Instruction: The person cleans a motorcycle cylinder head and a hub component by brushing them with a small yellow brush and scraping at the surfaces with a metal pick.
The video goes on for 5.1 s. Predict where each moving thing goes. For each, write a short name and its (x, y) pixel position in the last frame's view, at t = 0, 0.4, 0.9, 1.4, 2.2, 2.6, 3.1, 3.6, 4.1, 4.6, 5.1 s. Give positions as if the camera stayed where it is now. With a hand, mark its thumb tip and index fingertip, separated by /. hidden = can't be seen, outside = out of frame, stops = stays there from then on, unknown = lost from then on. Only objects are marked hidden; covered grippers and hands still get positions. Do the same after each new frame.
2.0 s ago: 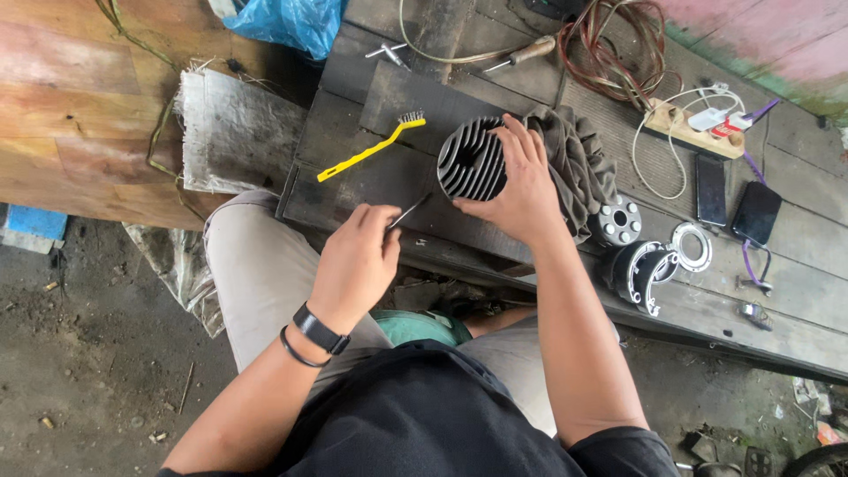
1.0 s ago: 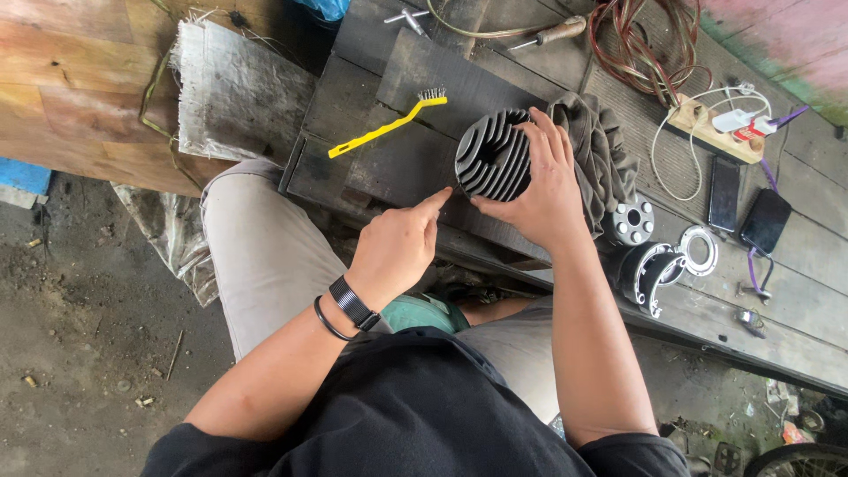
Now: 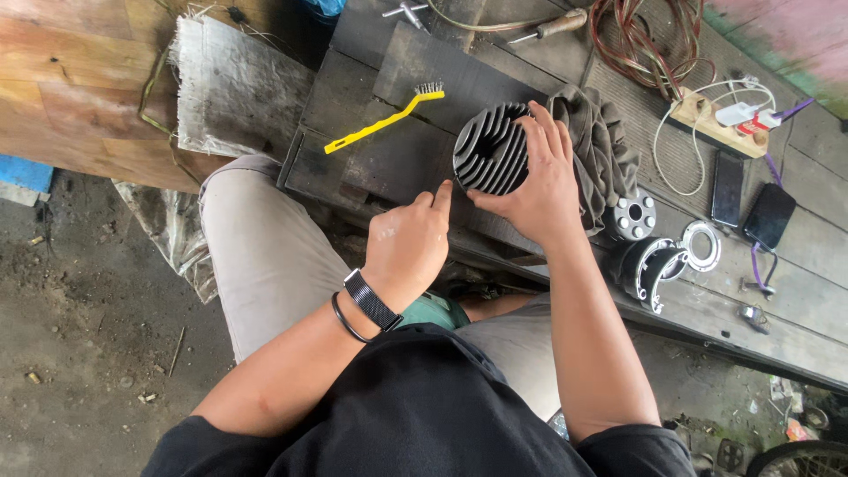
left hand: (433, 218)/(445, 181) (444, 204)/(455, 168) (432, 205)/(445, 173) (437, 212)/(453, 176) (437, 210)/(449, 175) (438, 206)/(451, 175) (439, 199)/(452, 172) (440, 189)/(453, 180) (440, 205)/(449, 196) (443, 205)/(452, 186) (450, 204)/(454, 183)
right hand: (469, 201)/(514, 123) (475, 198)/(527, 129) (475, 196)/(527, 126) (475, 197)/(524, 127) (476, 195)/(534, 129) (476, 195)/(529, 126) stops

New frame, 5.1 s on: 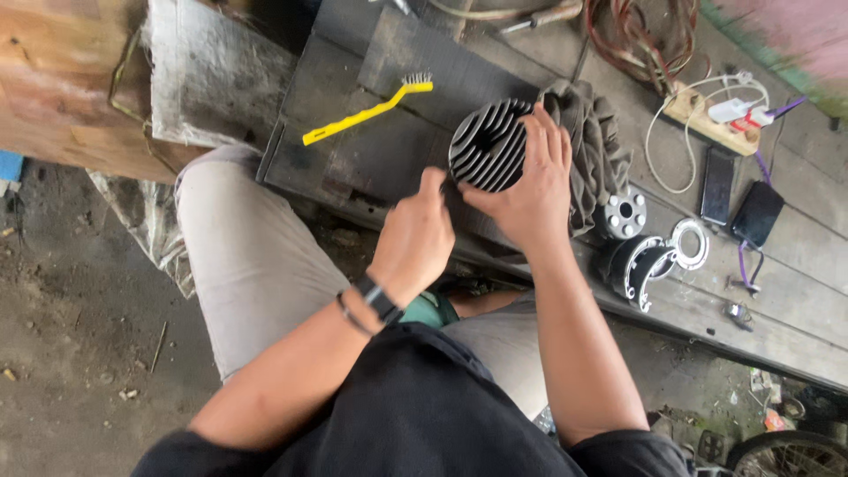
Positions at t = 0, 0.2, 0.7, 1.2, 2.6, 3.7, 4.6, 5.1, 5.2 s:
left hand: (438, 205)/(442, 183) (417, 195)/(429, 166) (422, 198)/(439, 172) (412, 171)/(427, 170) (405, 182)/(430, 170) (406, 186)/(428, 172) (428, 215)/(441, 177) (423, 220)/(435, 176) (421, 212)/(433, 171)

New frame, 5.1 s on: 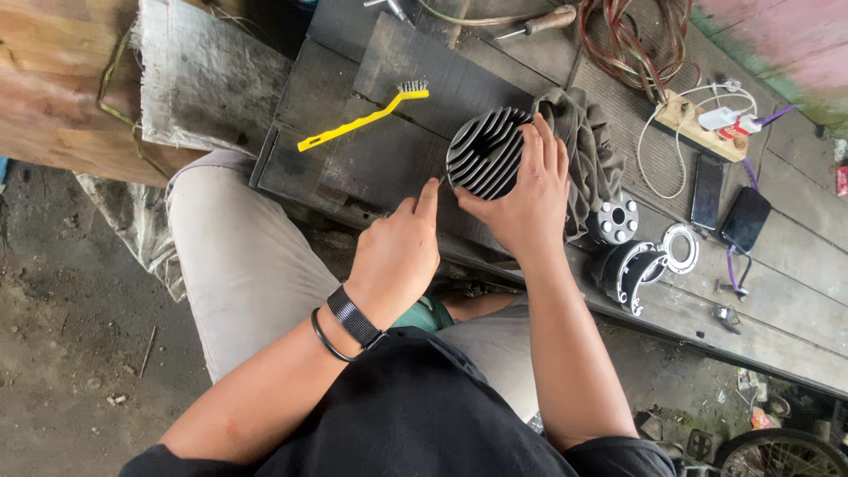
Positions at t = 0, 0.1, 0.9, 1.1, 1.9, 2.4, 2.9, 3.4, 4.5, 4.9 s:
metal pick with dark handle: hidden hidden hidden hidden (431, 200) (437, 202) (433, 205) (433, 197) (436, 216) (438, 223)
left hand: (418, 227)/(430, 183) (416, 219)/(428, 178) (434, 202)/(429, 203) (424, 207)/(422, 196) (428, 221)/(434, 190) (438, 233)/(435, 202) (436, 212)/(434, 194) (441, 192)/(446, 195) (452, 193)/(458, 202) (434, 222)/(452, 233)

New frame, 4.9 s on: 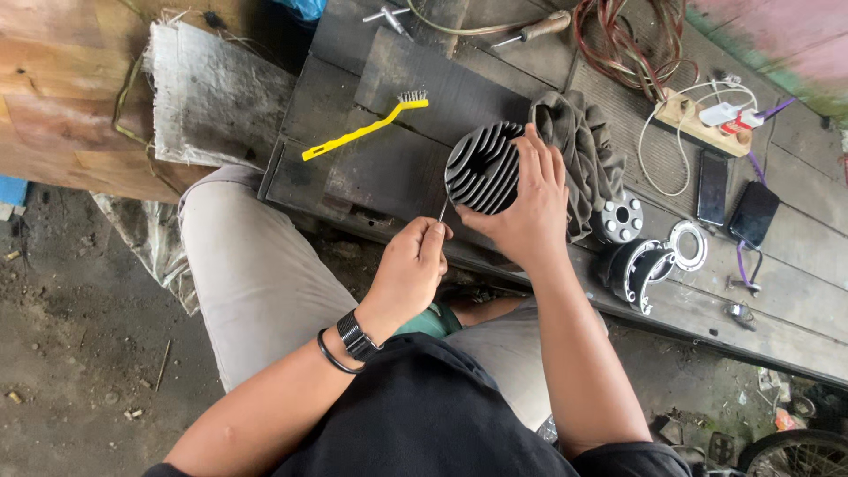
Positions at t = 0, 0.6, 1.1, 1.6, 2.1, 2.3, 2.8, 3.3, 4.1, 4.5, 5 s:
metal pick with dark handle: (439, 228) (443, 218) (441, 199) (433, 226) (449, 213) (456, 207) (436, 243) (439, 244) (431, 241) (446, 211) (464, 187)
left hand: (435, 228)/(453, 238) (444, 221)/(457, 232) (450, 200)/(438, 215) (438, 233)/(431, 250) (456, 218)/(441, 226) (462, 215)/(445, 228) (439, 250)/(436, 269) (440, 248)/(440, 271) (432, 251)/(430, 269) (452, 213)/(437, 227) (470, 201)/(452, 211)

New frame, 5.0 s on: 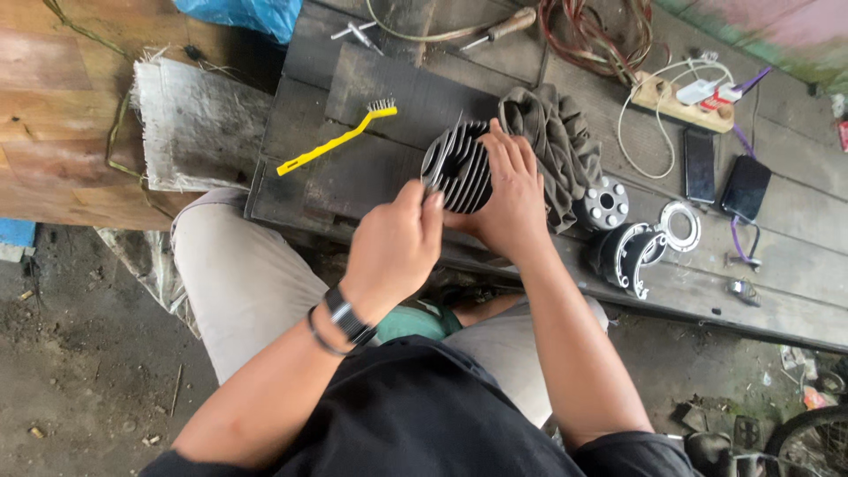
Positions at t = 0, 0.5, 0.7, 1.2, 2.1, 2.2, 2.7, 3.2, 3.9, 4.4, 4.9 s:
metal pick with dark handle: (432, 187) (388, 195) (400, 184) (339, 144) (398, 204) (403, 205) (411, 203) (411, 198) (414, 199) hidden hidden
left hand: (438, 199)/(424, 212) (385, 200)/(378, 193) (394, 185)/(384, 190) (329, 154)/(330, 144) (392, 211)/(399, 204) (393, 204)/(406, 203) (394, 203)/(414, 200) (400, 200)/(415, 195) (393, 202)/(418, 195) (394, 207)/(424, 200) (399, 204)/(426, 201)
right hand: (442, 225)/(478, 142) (466, 242)/(466, 152) (473, 242)/(462, 153) (498, 234)/(469, 145) (447, 222)/(501, 129) (451, 216)/(499, 133) stops

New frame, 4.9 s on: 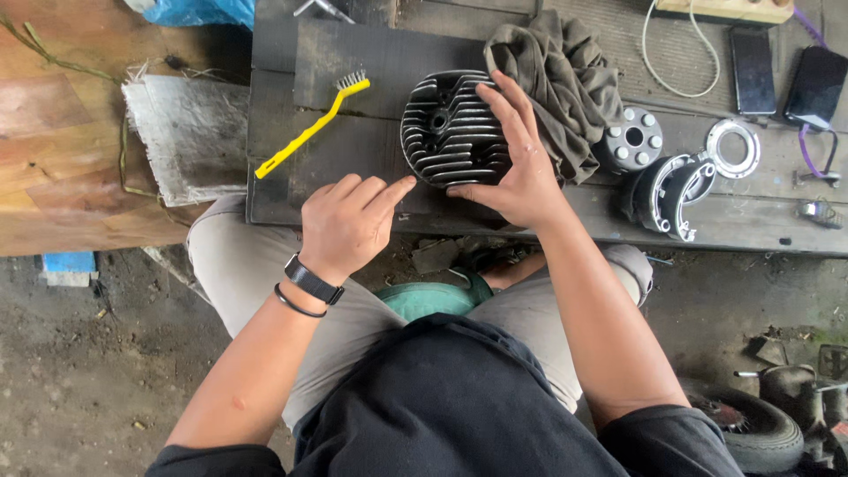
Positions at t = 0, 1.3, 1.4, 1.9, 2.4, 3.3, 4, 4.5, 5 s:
metal pick with dark handle: hidden hidden hidden hidden hidden (395, 200) (372, 217) (354, 231) (354, 231)
small yellow wire brush: (315, 129) (315, 129) (315, 129) (315, 129) (315, 129) (315, 129) (315, 129) (309, 136) (378, 217)
left hand: (383, 189)/(411, 180) (391, 183)/(422, 175) (397, 184)/(421, 176) (389, 188)/(415, 180) (384, 182)/(409, 174) (382, 193)/(399, 188) (364, 186)/(368, 142) (302, 154)/(296, 143) (376, 253)/(371, 213)
right hand: (446, 192)/(479, 88) (450, 191)/(508, 76) (450, 191)/(507, 76) (451, 191)/(504, 78) (450, 191)/(503, 79) (449, 191)/(493, 83) (433, 187)/(501, 101) (440, 191)/(480, 86) (434, 181)/(491, 104)

